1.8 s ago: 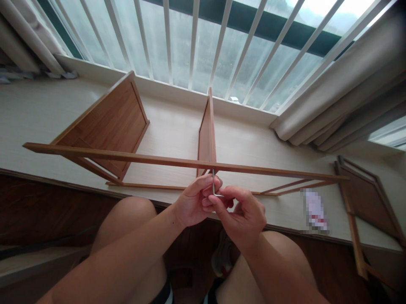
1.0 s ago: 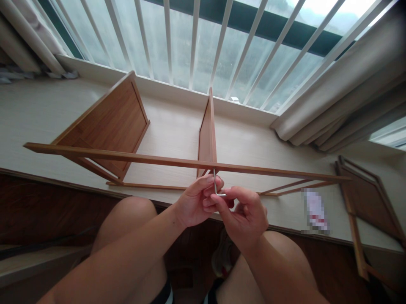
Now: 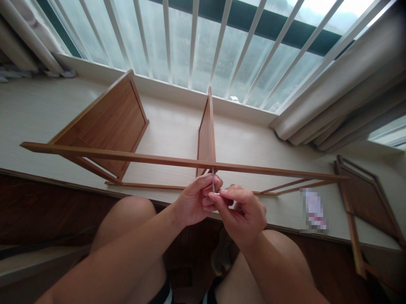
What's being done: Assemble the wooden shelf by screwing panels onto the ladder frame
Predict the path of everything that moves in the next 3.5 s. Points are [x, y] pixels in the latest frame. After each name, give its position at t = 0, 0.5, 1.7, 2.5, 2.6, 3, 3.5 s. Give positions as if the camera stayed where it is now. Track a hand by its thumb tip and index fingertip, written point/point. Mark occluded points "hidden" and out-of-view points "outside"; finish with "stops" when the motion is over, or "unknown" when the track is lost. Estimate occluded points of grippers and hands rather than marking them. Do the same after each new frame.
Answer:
left hand: [212, 178]/[216, 185] [212, 178]/[216, 185] [211, 178]/[217, 187] [211, 178]/[214, 189] [211, 178]/[214, 189] [211, 178]/[214, 189] [207, 182]/[212, 197]
right hand: [213, 197]/[223, 197] [213, 197]/[223, 199] [212, 197]/[218, 201] [212, 195]/[215, 204] [212, 195]/[217, 204] [210, 194]/[218, 206] [207, 193]/[220, 207]

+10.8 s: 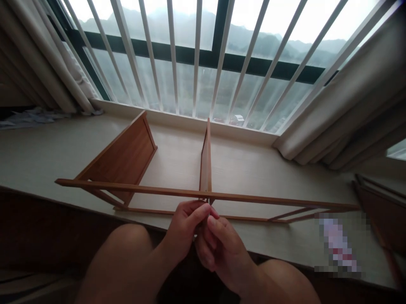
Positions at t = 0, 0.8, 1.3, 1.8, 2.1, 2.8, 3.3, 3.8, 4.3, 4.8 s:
left hand: [210, 205]/[215, 220] [211, 206]/[217, 217] [209, 206]/[213, 218] [209, 206]/[213, 218] [209, 207]/[213, 218] [210, 208]/[215, 214] [209, 207]/[218, 211] [209, 207]/[218, 214] stops
right hand: [210, 218]/[214, 249] [208, 223]/[219, 243] [212, 233]/[218, 232] [214, 231]/[216, 228] [213, 231]/[217, 232] [210, 230]/[219, 241] [208, 229]/[218, 241] [208, 228]/[211, 240] [208, 227]/[208, 238] [207, 227]/[206, 237]

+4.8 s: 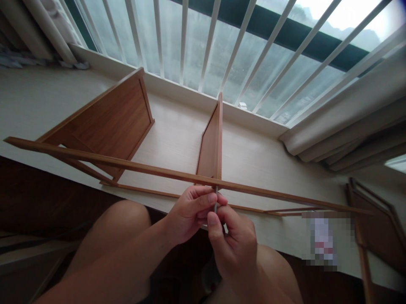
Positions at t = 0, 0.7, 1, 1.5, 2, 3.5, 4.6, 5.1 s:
left hand: [215, 197]/[221, 205] [216, 197]/[221, 209] [216, 197]/[220, 209] [218, 197]/[223, 209] [218, 199]/[220, 212] [219, 201]/[220, 213] [217, 199]/[221, 211] [217, 200]/[221, 210]
right hand: [211, 219]/[208, 229] [211, 220]/[205, 232] [212, 220]/[208, 238] [212, 219]/[211, 242] [212, 216]/[216, 244] [204, 220]/[210, 242] [208, 221]/[209, 241] [206, 224]/[206, 241]

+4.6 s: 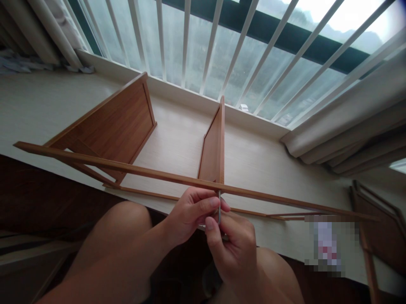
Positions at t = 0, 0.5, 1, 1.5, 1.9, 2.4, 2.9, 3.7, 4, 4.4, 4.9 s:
silver L-shaped hex key: [219, 211] [218, 212] [217, 213] [216, 220] [221, 212] [215, 213] [216, 214] [215, 210] stops
right hand: [209, 224]/[210, 243] [207, 226]/[207, 243] [208, 228]/[199, 227] [206, 239]/[198, 242] [212, 233]/[209, 242] [213, 233]/[212, 236] [214, 231]/[214, 236] [217, 222]/[203, 246] [224, 220]/[201, 237] [225, 216]/[202, 236] [220, 211]/[204, 230]

